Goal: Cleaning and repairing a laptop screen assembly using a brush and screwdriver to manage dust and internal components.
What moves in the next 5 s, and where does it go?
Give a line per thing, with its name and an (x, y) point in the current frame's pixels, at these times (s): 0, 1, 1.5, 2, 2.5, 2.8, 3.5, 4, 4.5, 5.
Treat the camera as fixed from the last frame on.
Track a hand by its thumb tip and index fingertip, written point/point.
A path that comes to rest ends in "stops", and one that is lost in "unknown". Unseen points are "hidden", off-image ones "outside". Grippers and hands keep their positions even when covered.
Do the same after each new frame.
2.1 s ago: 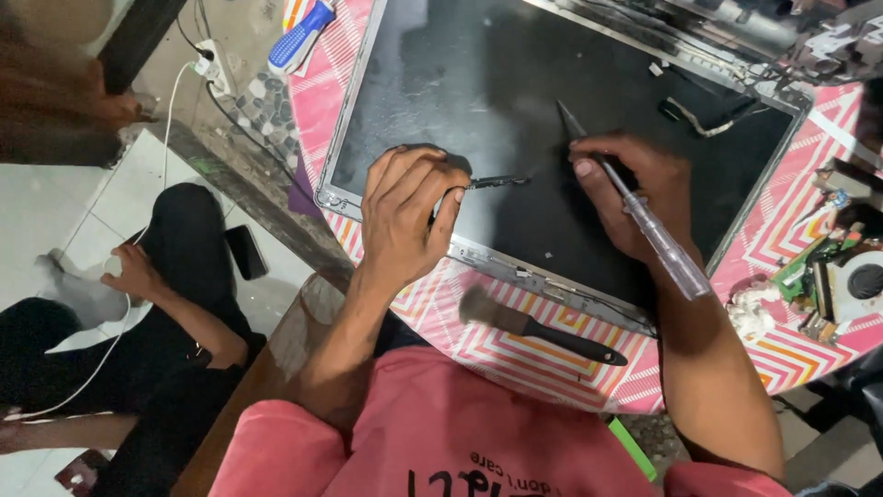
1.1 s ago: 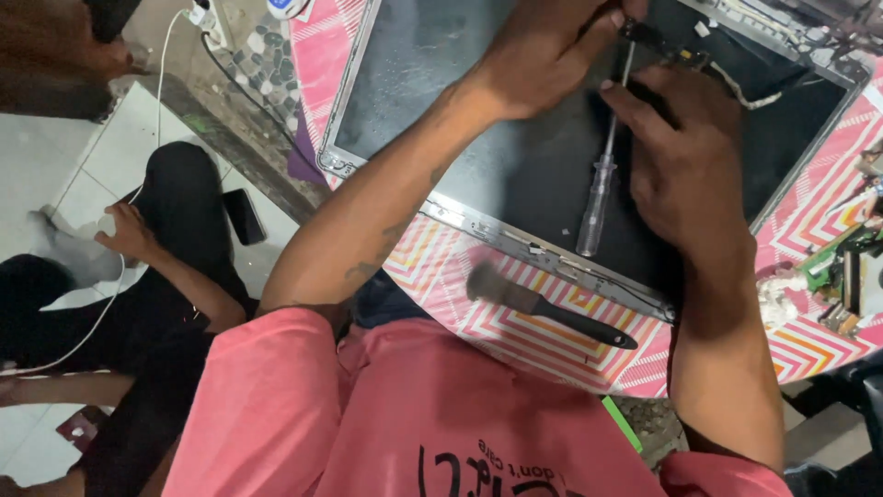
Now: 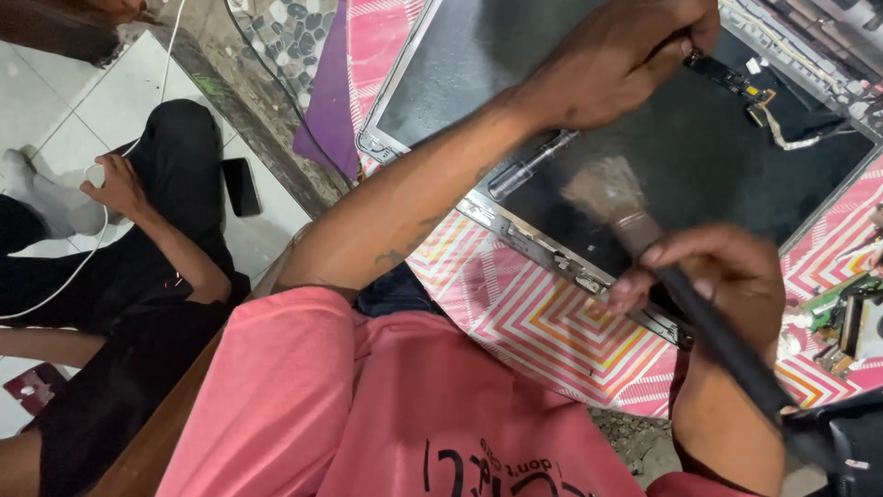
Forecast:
black-handled paintbrush: (683, 293) (618, 260) (594, 267) (613, 266) (597, 265) (796, 210) (782, 201) (742, 196) (751, 182) (747, 155)
small narrow webcam circuit board: (727, 79) (719, 91) (713, 101) (707, 103) (716, 93) (720, 94) (718, 70) (697, 70) (699, 56) (701, 40)
left hand: (681, 53)/(701, 44) (679, 50)/(693, 51) (667, 58)/(681, 61) (665, 65)/(688, 62) (688, 60)/(710, 54) (677, 78)/(703, 70) (676, 63)/(697, 52) (678, 66)/(686, 56) (678, 44)/(709, 22) (681, 46)/(712, 27)
right hand: (670, 302)/(655, 256) (595, 263)/(568, 259) (581, 269)/(566, 272) (586, 268)/(572, 278) (576, 277)/(569, 284) (777, 179)/(766, 170) (803, 184)/(803, 164) (746, 186)/(742, 159) (770, 187)/(771, 152) (760, 173)/(771, 143)

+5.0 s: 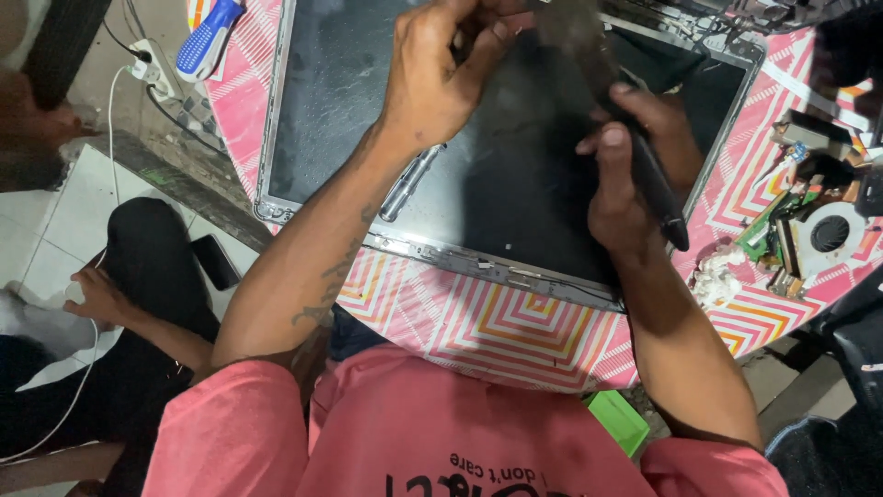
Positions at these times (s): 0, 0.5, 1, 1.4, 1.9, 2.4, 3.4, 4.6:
black-handled paintbrush: (618, 108) (638, 117) (626, 133) (631, 126) (633, 126) (610, 101) (658, 83) (610, 62)
small narrow webcam circuit board: (519, 22) (534, 54) (524, 34) (518, 29) (530, 47) (525, 46) (524, 53) (515, 52)
left hand: (505, 33)/(522, 7) (496, 52)/(517, 33) (510, 44)/(533, 7) (508, 67)/(538, 14) (508, 62)/(530, 4) (502, 62)/(531, 33) (499, 72)/(528, 45) (494, 68)/(519, 47)
right hand: (624, 128)/(628, 93) (637, 129)/(639, 94) (632, 138)/(624, 108) (633, 125)/(628, 100) (640, 126)/(642, 100) (622, 126)/(607, 84) (630, 139)/(625, 96) (631, 133)/(631, 102)

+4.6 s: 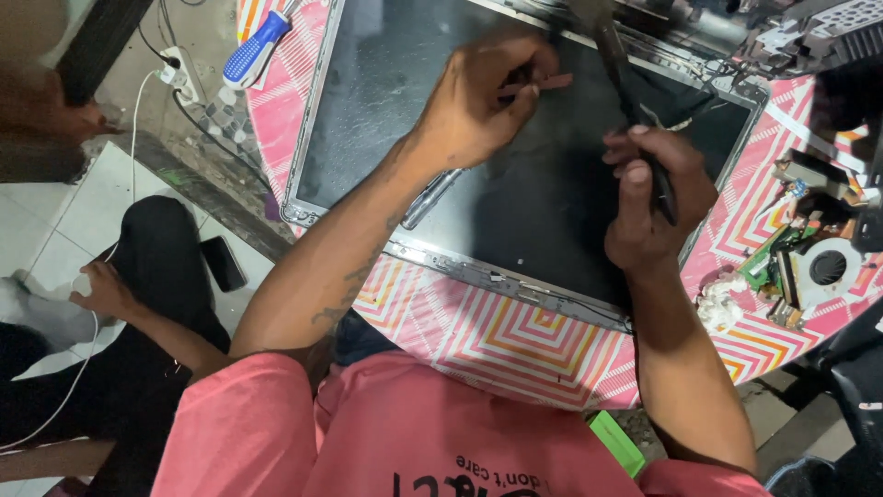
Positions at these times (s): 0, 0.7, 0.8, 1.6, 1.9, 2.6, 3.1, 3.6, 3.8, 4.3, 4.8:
black-handled paintbrush: (628, 99) (569, 99) (524, 83) outside outside (394, 51) (397, 54) (350, 131) (343, 180) (472, 97) (864, 215)
small narrow webcam circuit board: (544, 84) (548, 93) hidden hidden hidden hidden hidden hidden hidden hidden (558, 101)
left hand: (523, 97)/(548, 80) (523, 105)/(553, 85) (539, 101)/(554, 81) (531, 108)/(538, 94) (530, 107)/(537, 93) (520, 106)/(533, 86) (517, 100)/(531, 91) (460, 83)/(478, 85) (539, 102)/(555, 91) (541, 108)/(551, 100) (535, 111)/(560, 104)
right hand: (644, 162)/(645, 135) (588, 159)/(596, 130) (535, 139)/(543, 112) outside outside (409, 45)/(403, 51) (408, 85)/(405, 82) (369, 144)/(368, 141) (365, 171)/(359, 168) (550, 94)/(542, 64) outside

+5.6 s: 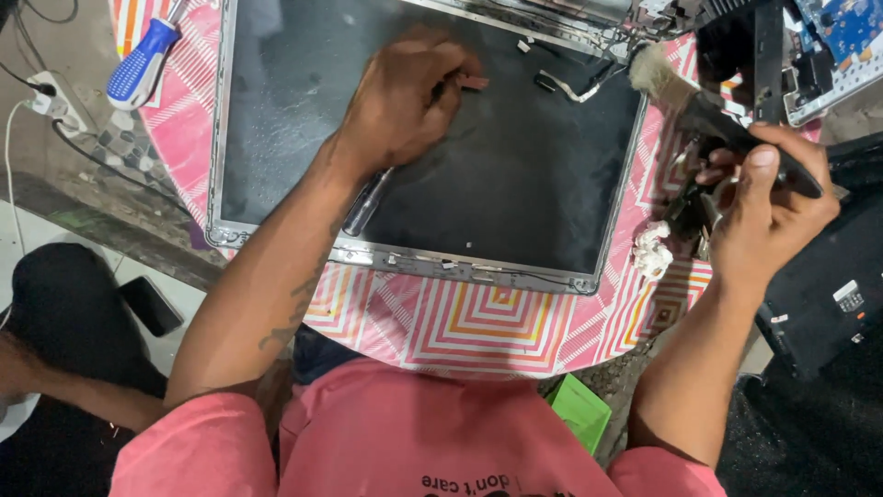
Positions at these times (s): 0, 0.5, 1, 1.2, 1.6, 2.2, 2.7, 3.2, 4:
black-handled paintbrush: (724, 127) (716, 110) (709, 115) (744, 122) (714, 155) (601, 257) (601, 263) (609, 295) (694, 308)
right hand: (757, 148)/(754, 134) (745, 134)/(745, 123) (744, 140)/(748, 134) (761, 140)/(760, 139) (764, 182)/(761, 169) (651, 269)/(638, 261) (655, 268)/(642, 270) (641, 289)/(630, 282) (727, 293)/(727, 327)

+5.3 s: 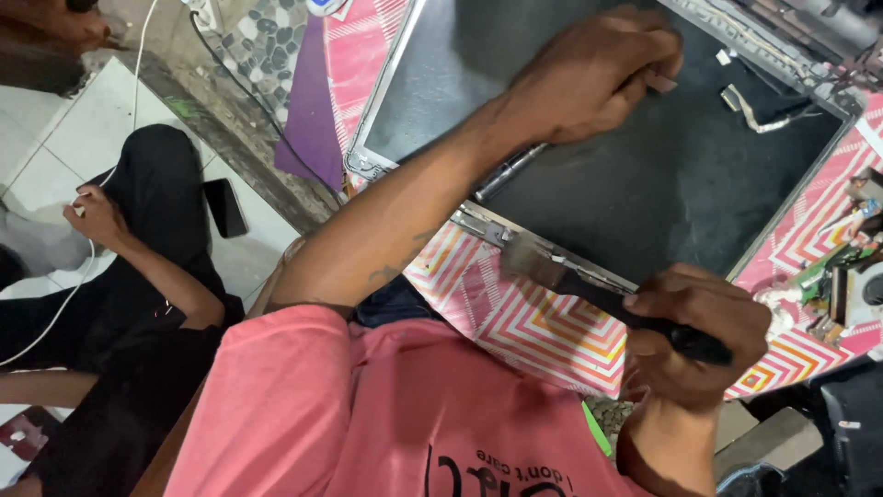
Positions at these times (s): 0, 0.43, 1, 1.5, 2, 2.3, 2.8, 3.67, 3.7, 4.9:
black-handled paintbrush: (610, 302) (640, 272) (552, 238) (537, 252) (536, 254) (533, 255) (536, 252) (536, 249) stops
small narrow webcam circuit board: (658, 83) (663, 79) (645, 81) (635, 100) (633, 105) (631, 109) (631, 105) (632, 102) (632, 102) (636, 93)
left hand: (637, 83)/(656, 78) (647, 77)/(658, 75) (628, 82)/(658, 75) (609, 106)/(641, 100) (605, 114)/(641, 98) (608, 111)/(640, 98) (606, 109)/(638, 99) (605, 108)/(639, 98) (605, 108)/(639, 98) (607, 101)/(643, 88)
right hand: (622, 340)/(630, 304) (721, 245)/(687, 263) (578, 172)/(572, 191) (563, 199)/(562, 213) (560, 203)/(558, 217) (559, 206)/(556, 216) (563, 199)/(558, 216) (564, 198)/(558, 214) (564, 197)/(558, 213) (568, 185)/(562, 205)

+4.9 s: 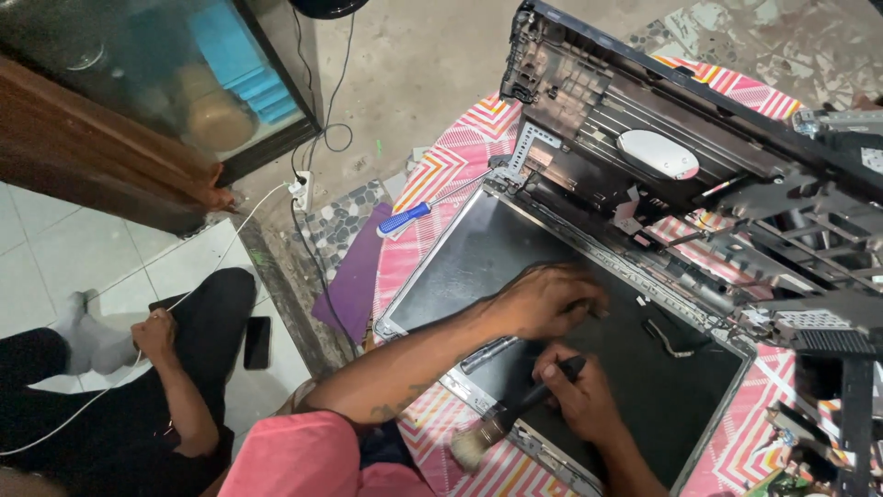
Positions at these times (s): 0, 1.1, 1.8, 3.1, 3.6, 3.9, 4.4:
black-handled paintbrush: (516, 409) (540, 380) (466, 290) (529, 223) (524, 227) (521, 230) (524, 243)
small narrow webcam circuit board: (595, 311) (607, 305) (611, 298) hidden hidden hidden hidden
left hand: (576, 311)/(599, 308) (598, 302)/(613, 305) (590, 311)/(601, 292) (607, 320)/(626, 290) (622, 323)/(629, 294) (618, 325)/(620, 300) (606, 306)/(615, 281)
right hand: (545, 365)/(539, 381) (594, 347)/(574, 351) (509, 283)/(500, 269) (539, 266)/(533, 249) (537, 268)/(530, 247) (531, 274)/(524, 255) (531, 286)/(527, 265)

